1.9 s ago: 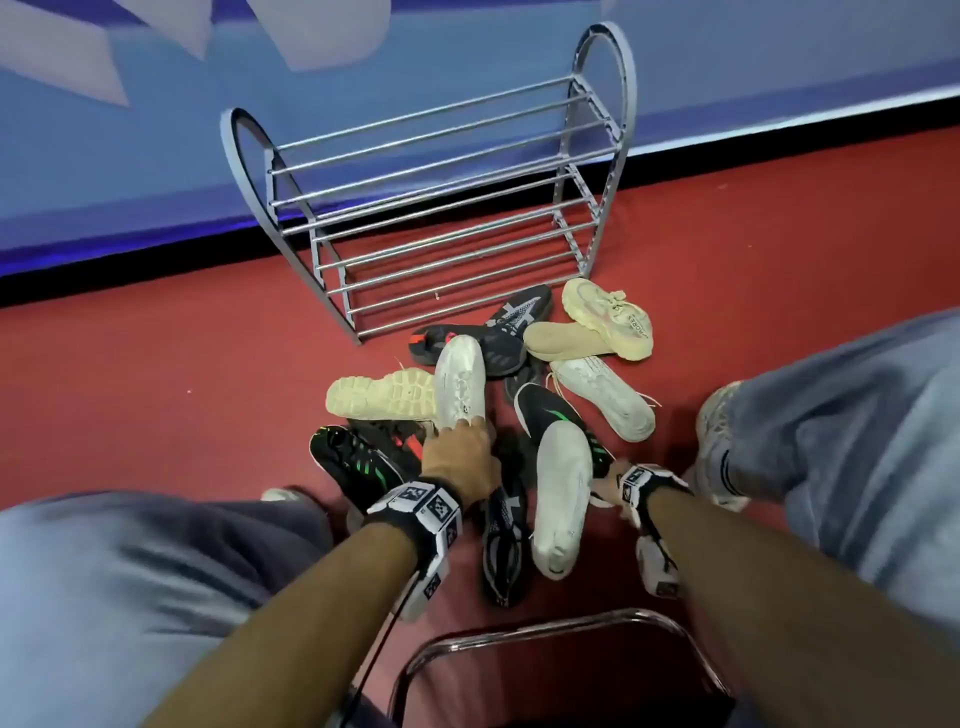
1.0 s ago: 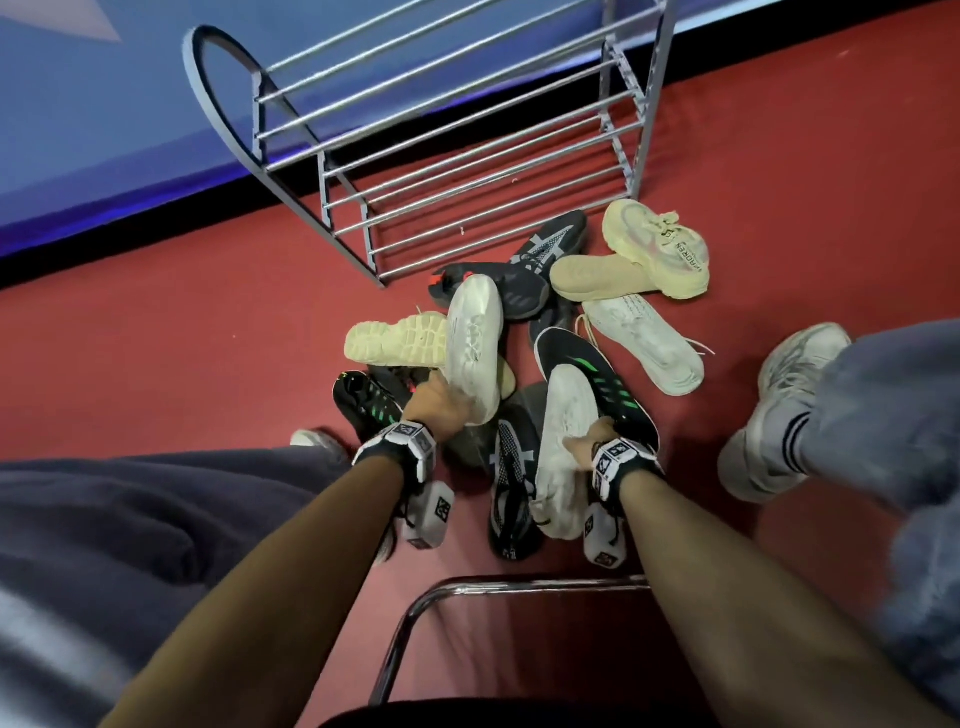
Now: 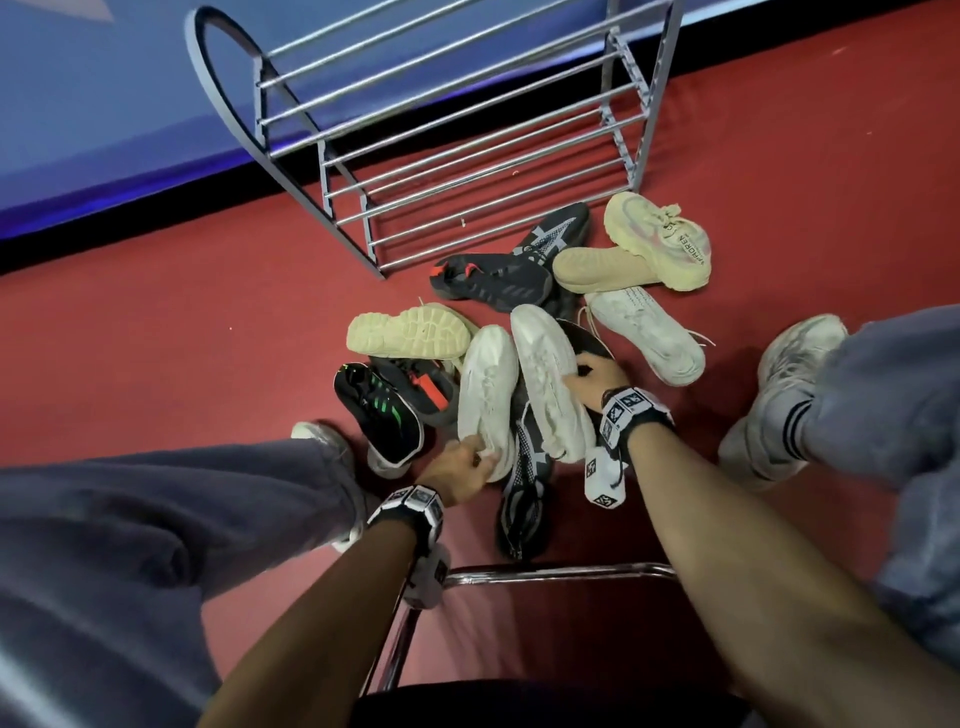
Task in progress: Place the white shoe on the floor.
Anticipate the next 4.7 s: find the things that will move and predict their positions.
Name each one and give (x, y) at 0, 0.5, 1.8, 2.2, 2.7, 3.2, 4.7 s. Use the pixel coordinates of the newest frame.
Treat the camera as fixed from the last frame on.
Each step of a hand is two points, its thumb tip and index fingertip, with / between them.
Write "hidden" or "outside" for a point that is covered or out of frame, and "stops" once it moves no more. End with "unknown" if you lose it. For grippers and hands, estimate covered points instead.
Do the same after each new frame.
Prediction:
white sneaker with black logo: (487, 393) (490, 403) (511, 393) (512, 396) (521, 364) (605, 280) (764, 269)
white sneaker: (550, 381) (552, 381) (567, 385) (564, 385) (583, 359) (699, 268) (819, 252)
left hand: (504, 452)/(484, 456) (495, 447)/(474, 448) (513, 450)/(504, 439) (508, 451)/(500, 448) (522, 428)/(512, 419) (601, 360)/(592, 346) (770, 328)/(751, 293)
right hand: (562, 379)/(566, 368) (573, 408)/(575, 379) (585, 409)/(600, 416) (590, 405)/(592, 414) (604, 397)/(613, 391) (738, 309)/(727, 322) (852, 287)/(856, 285)

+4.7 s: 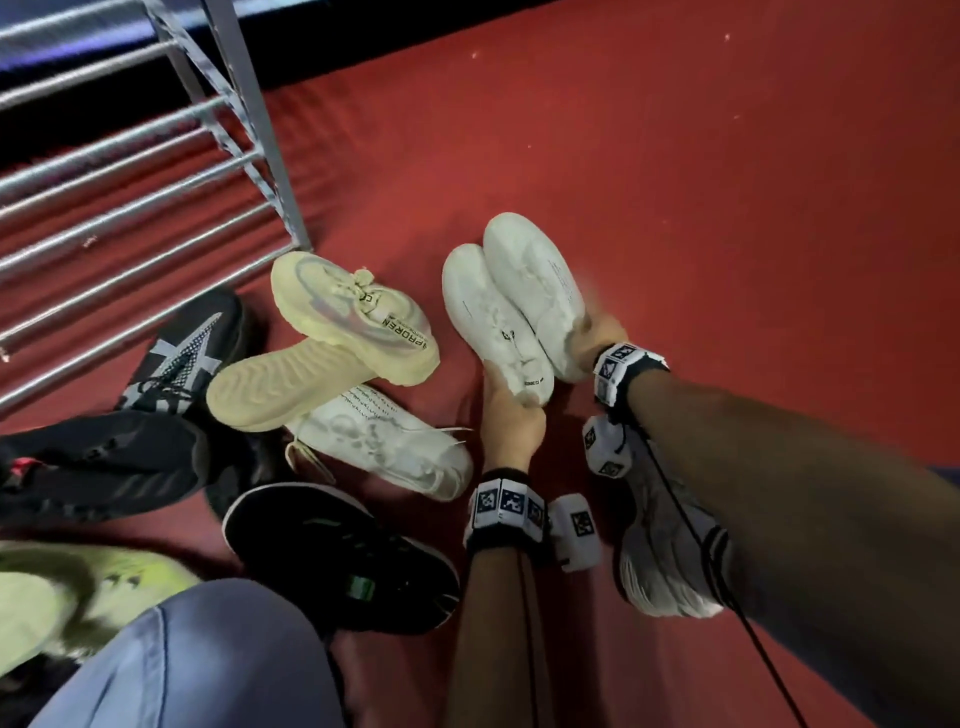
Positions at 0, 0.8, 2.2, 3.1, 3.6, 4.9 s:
white sneaker with black logo: (494, 321) (495, 321) (516, 327) stops
white sneaker: (537, 290) (542, 294) (562, 296) stops
chunky yellow sneaker with grey and pink trim: (355, 315) (355, 315) (328, 311) (328, 315) (349, 333) (218, 407)
chunky yellow sneaker with grey and pink trim: (30, 615) (30, 615) (30, 615) (30, 615) (30, 615) outside
yellow knit sneaker: (288, 384) (288, 384) (284, 387) (304, 406) (275, 494) outside
left hand: (524, 395)/(491, 353) (525, 402)/(495, 355) (332, 390)/(303, 382) (288, 425)/(279, 377) (243, 479)/(190, 484) outside
right hand: (577, 323)/(578, 316) (588, 331)/(574, 323) (355, 382)/(362, 321) (357, 394)/(361, 327) (352, 410)/(395, 331) (249, 512)/(294, 409)

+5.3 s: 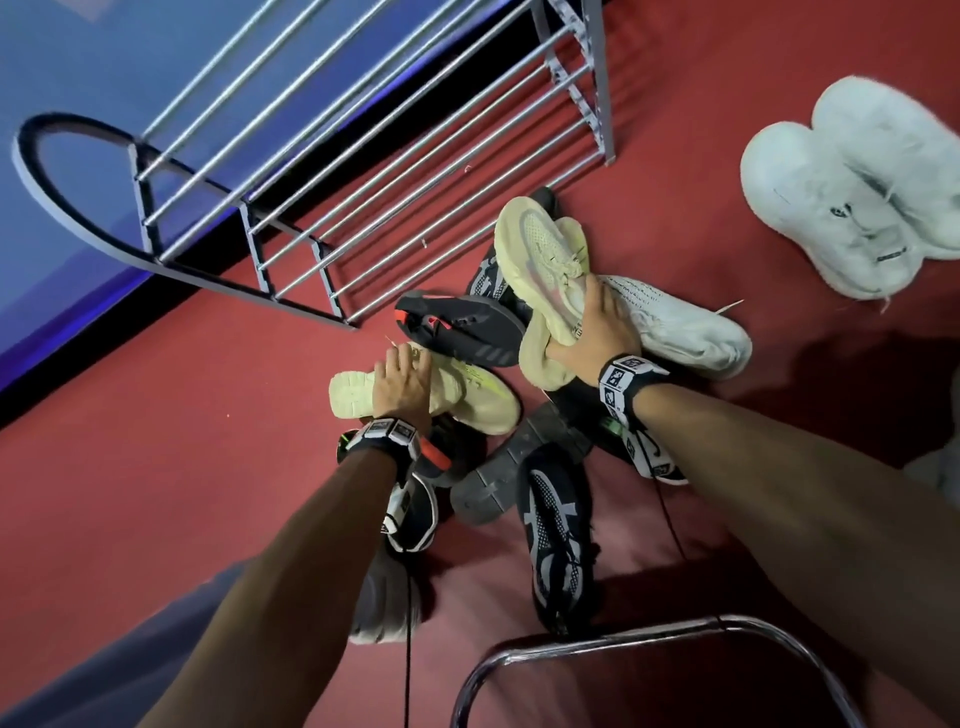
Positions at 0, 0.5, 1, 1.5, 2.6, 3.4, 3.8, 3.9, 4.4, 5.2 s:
chunky yellow sneaker with grey and pink trim: (542, 267) (540, 268) (542, 266) (540, 263) (545, 243) (534, 271) (500, 301) (509, 304) (541, 319) (530, 310)
chunky yellow sneaker with grey and pink trim: (390, 390) (483, 372) (489, 414) (514, 408) (578, 369) (589, 317) (579, 312) (592, 284) (599, 291) (591, 294)
left hand: (430, 421)/(419, 358) (506, 389)/(486, 346) (490, 430)/(498, 396) (521, 418)/(490, 405) (558, 324)/(552, 330) (557, 318)/(547, 339) (522, 356)/(497, 358) (519, 360)/(499, 359) (566, 363)/(535, 367) (549, 341)/(525, 352)
right hand: (549, 348)/(591, 278) (551, 344)/(588, 276) (546, 346)/(586, 276) (547, 345)/(582, 275) (525, 274)/(565, 262) (591, 312)/(608, 305) (590, 279)/(613, 284) (609, 250)/(627, 259) (616, 296)/(632, 264) (612, 295)/(625, 264)

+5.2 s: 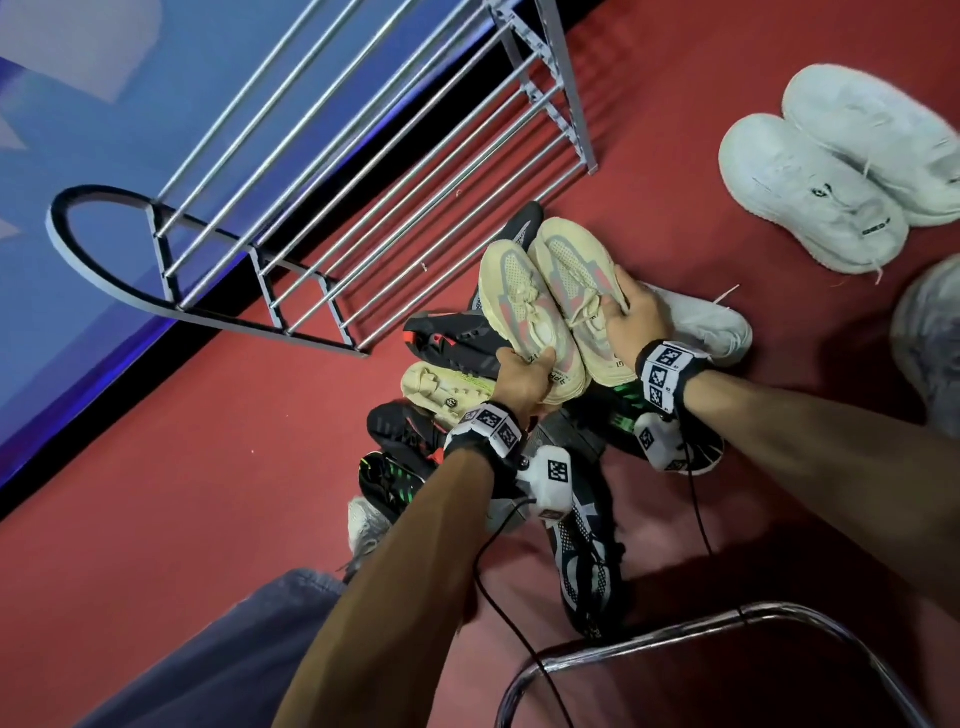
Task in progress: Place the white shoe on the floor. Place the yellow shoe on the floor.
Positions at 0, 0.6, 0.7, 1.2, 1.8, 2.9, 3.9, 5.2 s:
chunky yellow sneaker with grey and pink trim: (530, 318) (534, 177) (596, 130) (836, 206) (911, 403) (932, 342) (895, 297) (895, 297)
chunky yellow sneaker with grey and pink trim: (586, 297) (620, 128) (704, 32) outside outside outside outside hidden
left hand: (551, 346)/(529, 359) (586, 255)/(582, 241) (664, 212)/(655, 198) (905, 293)/(875, 260) (906, 472)/(936, 455) (937, 415)/(952, 420) (891, 370)/(903, 386) outside
right hand: (607, 296)/(617, 265) (671, 107)/(678, 31) (777, 1)/outside outside outside outside outside (209, 274)/(211, 257)

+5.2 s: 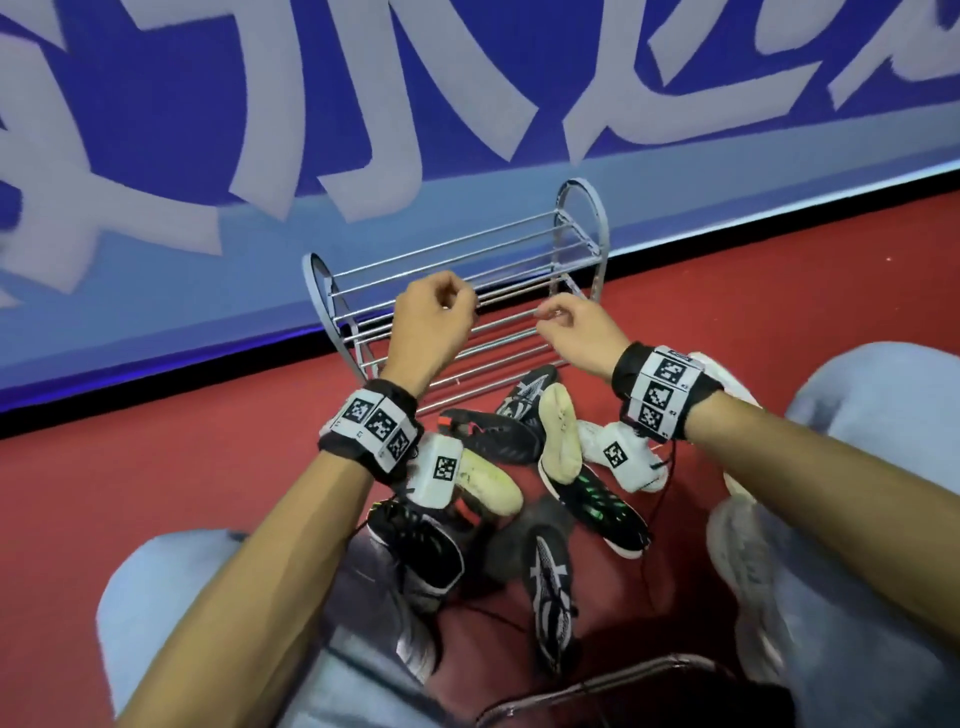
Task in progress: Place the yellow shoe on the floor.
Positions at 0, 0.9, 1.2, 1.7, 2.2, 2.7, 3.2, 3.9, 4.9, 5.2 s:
yellow knit sneaker: (559, 432) (557, 426) (555, 425) (554, 425) (555, 426) (555, 424) (552, 466) (541, 465) (628, 398) (655, 427)
yellow knit sneaker with round logo: (485, 483) (476, 475) (476, 477) (476, 479) (473, 480) (468, 425) (467, 485) (500, 471) (589, 409) (623, 433)
left hand: (464, 294)/(475, 310) (473, 475)/(470, 456) (483, 482)/(476, 446) (475, 482)/(480, 450) (475, 460)/(480, 455) (461, 414)/(453, 423) (454, 490)/(451, 507) (496, 491)/(479, 484) (583, 428)/(570, 422) (620, 443)/(609, 443)
right hand: (542, 327)/(537, 322) (538, 474)/(565, 444) (537, 477)/(564, 441) (537, 477)/(565, 440) (525, 461)/(555, 449) (542, 447)/(576, 435) (528, 494)/(572, 473) (539, 468)/(558, 455) (640, 398)/(649, 388) (665, 429)/(674, 419)

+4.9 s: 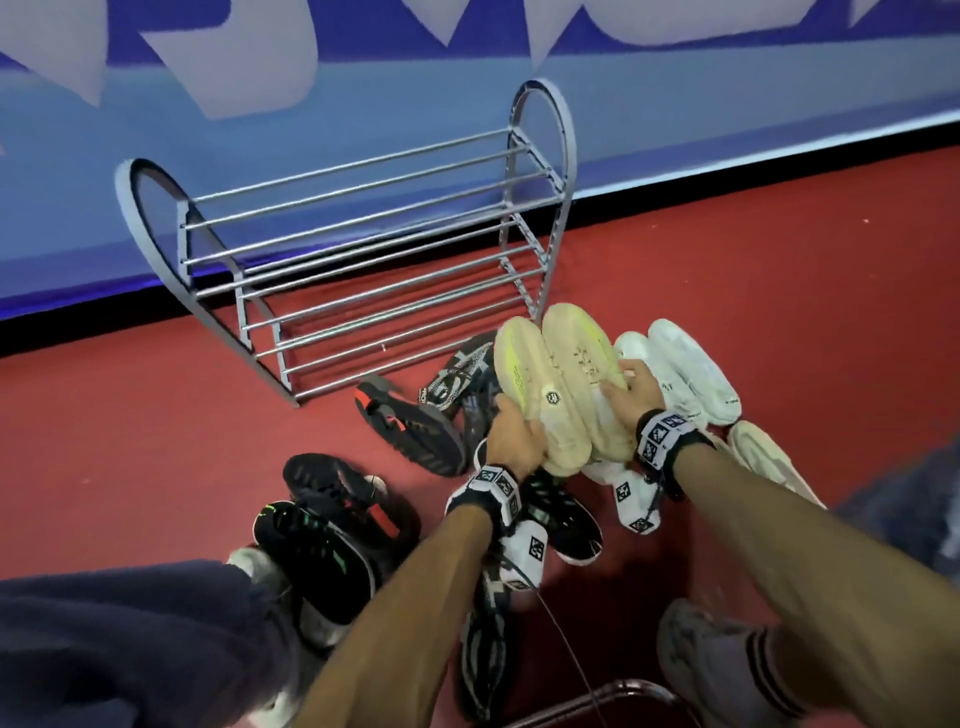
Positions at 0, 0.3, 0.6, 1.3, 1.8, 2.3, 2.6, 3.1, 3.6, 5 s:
yellow knit sneaker: (588, 378) (617, 408) (598, 441) (515, 485) (571, 405) (587, 421) (597, 403) (587, 418) (587, 414) (606, 385)
yellow knit sneaker with round logo: (540, 395) (579, 419) (555, 444) (462, 485) (530, 422) (549, 430) (547, 430) (548, 431) (550, 430) (576, 413)
left hand: (531, 420)/(516, 411) (575, 433)/(562, 433) (549, 457)/(527, 454) (462, 493)/(435, 496) (523, 431)/(513, 439) (552, 448)/(522, 439) (536, 451)/(521, 446) (535, 442)/(525, 448) (543, 447)/(538, 453) (576, 448)/(565, 433)
right hand: (603, 381)/(615, 368) (629, 414)/(639, 402) (600, 441)/(614, 436) (520, 493)/(528, 479) (586, 408)/(589, 395) (609, 443)/(607, 408) (622, 427)/(623, 400) (617, 436)/(605, 426) (617, 438)/(606, 416) (610, 402)/(638, 393)

